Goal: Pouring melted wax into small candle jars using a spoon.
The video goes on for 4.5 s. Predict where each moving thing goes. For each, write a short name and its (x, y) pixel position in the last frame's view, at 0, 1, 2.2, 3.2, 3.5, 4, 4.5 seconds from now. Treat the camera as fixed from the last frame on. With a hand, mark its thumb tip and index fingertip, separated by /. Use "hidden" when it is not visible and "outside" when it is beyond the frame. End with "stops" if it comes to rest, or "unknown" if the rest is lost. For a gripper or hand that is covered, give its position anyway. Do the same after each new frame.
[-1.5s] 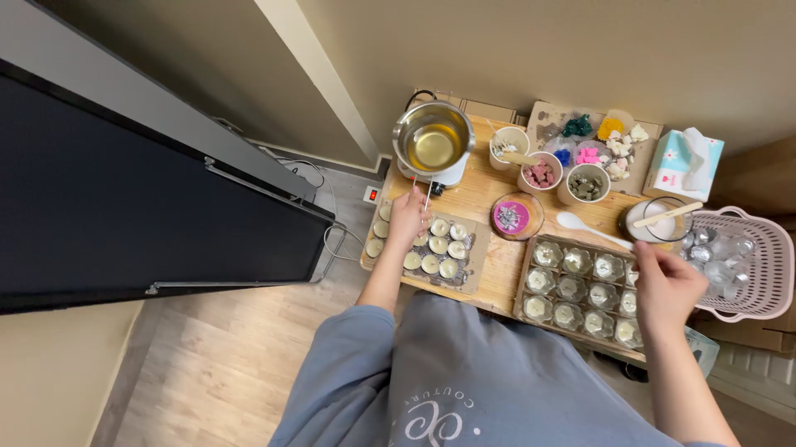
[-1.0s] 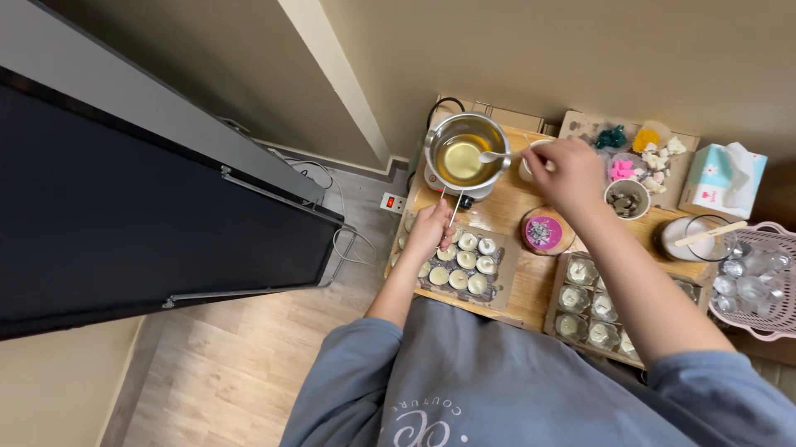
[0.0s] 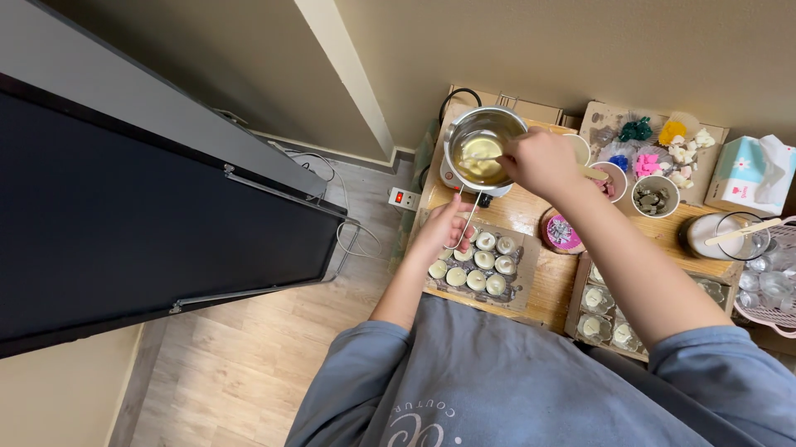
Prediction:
steel melting pot with wire handle: (485, 149) (485, 149) (485, 149) (485, 149) (485, 149) (488, 149) (498, 161)
white plastic spoon: (489, 158) (513, 141) (515, 144) (516, 144) (516, 144) (519, 145) (530, 163)
left hand: (455, 195)/(477, 209) (490, 213)/(466, 207) (496, 211)/(477, 208) (486, 204)/(478, 209) (478, 203)/(473, 214) (459, 195)/(476, 211) (463, 205)/(471, 230)
right hand: (502, 159)/(514, 159) (539, 148)/(549, 149) (540, 150)/(549, 151) (542, 151)/(551, 152) (541, 151)/(551, 154) (546, 153)/(554, 155) (561, 172)/(569, 174)

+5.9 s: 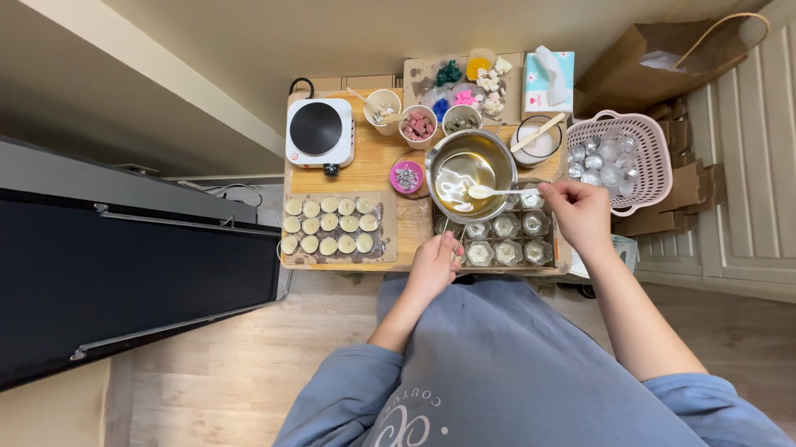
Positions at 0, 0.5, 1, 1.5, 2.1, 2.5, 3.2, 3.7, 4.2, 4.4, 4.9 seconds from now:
steel melting pot with wire handle: (471, 176) (472, 181) (450, 178) (445, 179) (455, 179) (462, 180) (462, 181) (446, 175) (443, 176) (444, 176) (466, 178)
white plastic spoon: (502, 191) (512, 191) (534, 196) (522, 200) (520, 190) (490, 197) (496, 195) (530, 195) (522, 204) (522, 205) (519, 189)
left hand: (449, 232)/(458, 254) (451, 237)/(460, 257) (436, 234)/(446, 252) (431, 235)/(442, 254) (438, 235)/(447, 254) (443, 237)/(450, 257) (444, 236)/(450, 256) (431, 231)/(441, 250) (429, 233)/(438, 251) (430, 233)/(440, 251) (448, 235)/(454, 253)
right hand: (542, 188)/(547, 197) (555, 188)/(556, 196) (576, 196)/(576, 205) (548, 206)/(555, 206) (557, 197)/(564, 202) (519, 193)/(524, 197) (535, 191)/(535, 201) (571, 198)/(570, 204) (543, 207)/(550, 210) (542, 212)/(550, 215) (558, 193)/(563, 196)

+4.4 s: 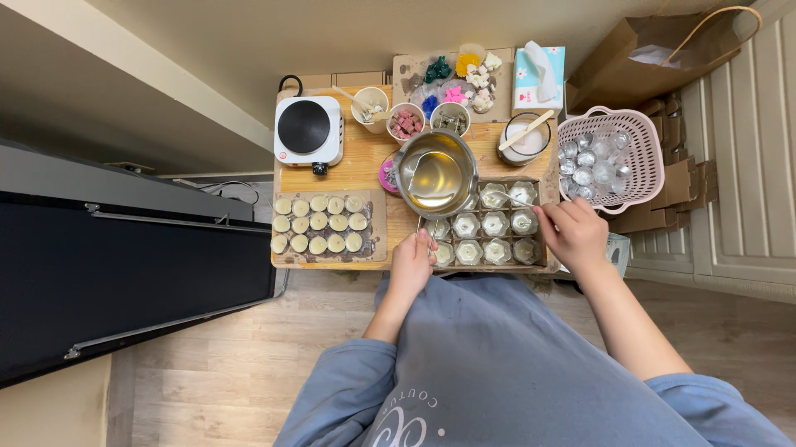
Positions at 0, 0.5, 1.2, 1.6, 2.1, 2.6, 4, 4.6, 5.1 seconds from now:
steel melting pot with wire handle: (435, 173) (457, 175) (476, 176) (479, 177) (456, 171) (456, 172) (484, 177) (465, 169) (455, 168)
white plastic spoon: (515, 201) (511, 185) (502, 194) (522, 190) (552, 199) (546, 201) (517, 195) (553, 195) (549, 198)
left hand: (423, 230)/(433, 248) (441, 232)/(448, 250) (454, 232)/(460, 252) (456, 230)/(461, 252) (440, 227)/(447, 245) (439, 229)/(448, 245) (459, 229)/(463, 249) (445, 225)/(451, 245) (437, 224)/(444, 243)
right hand: (536, 209)/(543, 211) (551, 189)/(556, 193) (542, 189)/(542, 199) (565, 191)/(561, 199) (592, 203)/(591, 209) (571, 212)/(577, 214) (556, 193)/(554, 202) (594, 199)/(592, 206) (574, 208)/(580, 210)

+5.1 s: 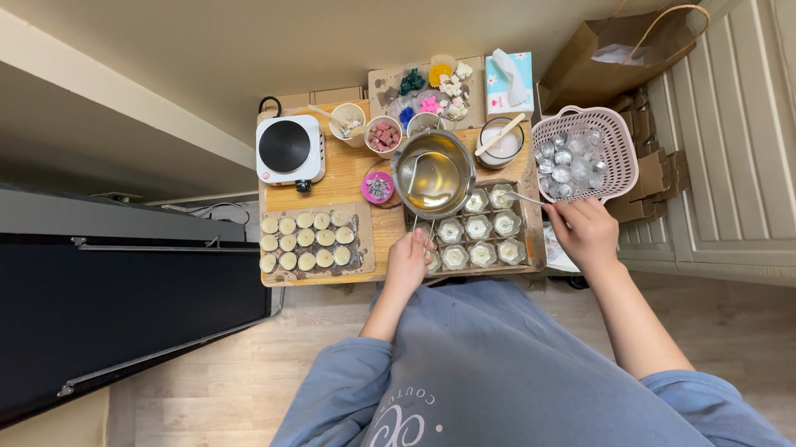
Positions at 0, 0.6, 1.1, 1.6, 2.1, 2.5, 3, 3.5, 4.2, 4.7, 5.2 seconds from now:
steel melting pot with wire handle: (433, 174) (414, 182) (398, 187) (389, 189) (393, 190) (385, 193) (385, 192) (388, 193) (393, 194) (393, 193) (385, 191)
white plastic spoon: (525, 197) (500, 185) (424, 199) (418, 205) (435, 203) (453, 216) (441, 222) (433, 209) (417, 209) (430, 204) (455, 224)
left hand: (419, 230)/(428, 248) (403, 238)/(414, 256) (385, 240)/(394, 257) (375, 242)/(384, 259) (378, 243)/(387, 259) (373, 244)/(382, 262) (373, 244)/(382, 261) (375, 245)/(384, 262) (377, 247)/(387, 263) (378, 246)/(388, 264) (373, 243)/(381, 260)
right hand: (550, 205)/(555, 207) (543, 188)/(546, 188) (453, 192)/(459, 195) (449, 196)/(453, 206) (469, 197)/(470, 204) (486, 211)/(488, 218) (462, 229)/(467, 230) (464, 212)/(470, 216) (449, 203)/(451, 209) (465, 200)/(465, 209) (489, 222)/(491, 226)

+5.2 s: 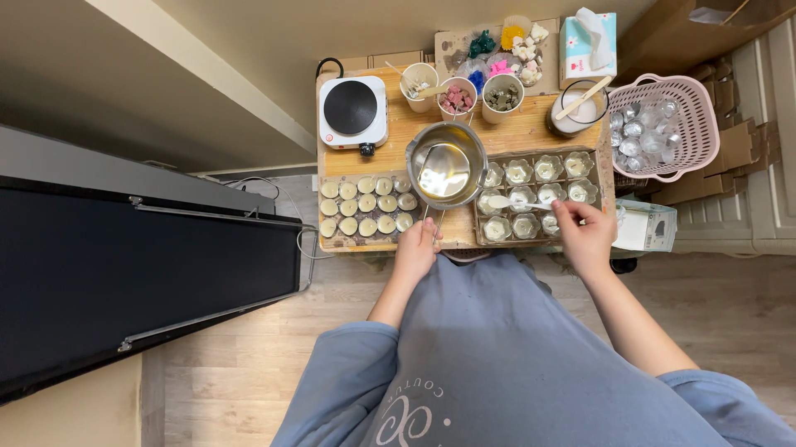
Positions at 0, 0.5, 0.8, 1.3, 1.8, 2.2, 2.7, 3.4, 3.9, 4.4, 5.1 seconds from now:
steel melting pot with wire handle: (446, 165) (448, 167) (450, 167) (459, 165) (462, 166) (461, 166) (456, 160) (452, 162) (458, 162) stops
white plastic spoon: (519, 204) (510, 207) (523, 195) (497, 179) (488, 181) (500, 176) (526, 189) (523, 197) (505, 173) (493, 175) (515, 173)
left hand: (430, 219)/(436, 236) (431, 221)/(437, 239) (433, 219)/(439, 238) (441, 220)/(447, 237) (446, 220)/(452, 239) (446, 220)/(452, 239) (442, 215)/(450, 234) (438, 217)/(448, 236) (444, 216)/(450, 234) stops
right hand: (557, 203)/(558, 207) (534, 216)/(540, 215) (554, 204)/(560, 208) (529, 178)/(533, 181) (524, 173)/(524, 183) (539, 171)/(537, 179) (568, 186)/(566, 194) (547, 202)/(556, 203) (539, 174)/(545, 177) (530, 166)/(529, 175) (558, 166)/(556, 174)

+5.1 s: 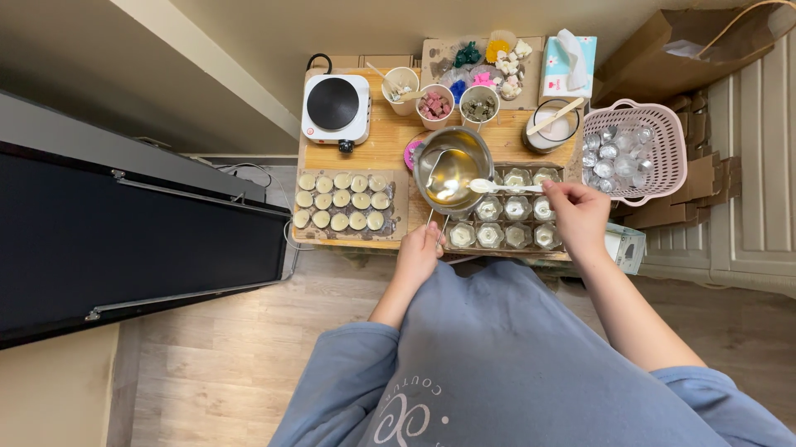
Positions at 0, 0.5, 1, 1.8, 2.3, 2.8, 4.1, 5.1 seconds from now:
steel melting pot with wire handle: (453, 171) (439, 165) (441, 167) (461, 171) (467, 170) (462, 170) (467, 171) (470, 169)
white plastic spoon: (505, 187) (514, 205) (507, 208) (490, 184) (501, 181) (531, 188) (537, 192) (499, 185)
left hand: (434, 223)/(440, 242) (423, 219)/(430, 237) (425, 221)/(433, 239) (443, 225)/(449, 243) (452, 225)/(460, 243) stops
right hand: (547, 184)/(545, 192) (549, 204)/(552, 209) (529, 215)/(535, 218) (523, 180)/(528, 185) (541, 172)/(540, 183) (573, 181)/(571, 189) (570, 181)/(574, 185) (534, 179)/(539, 186)

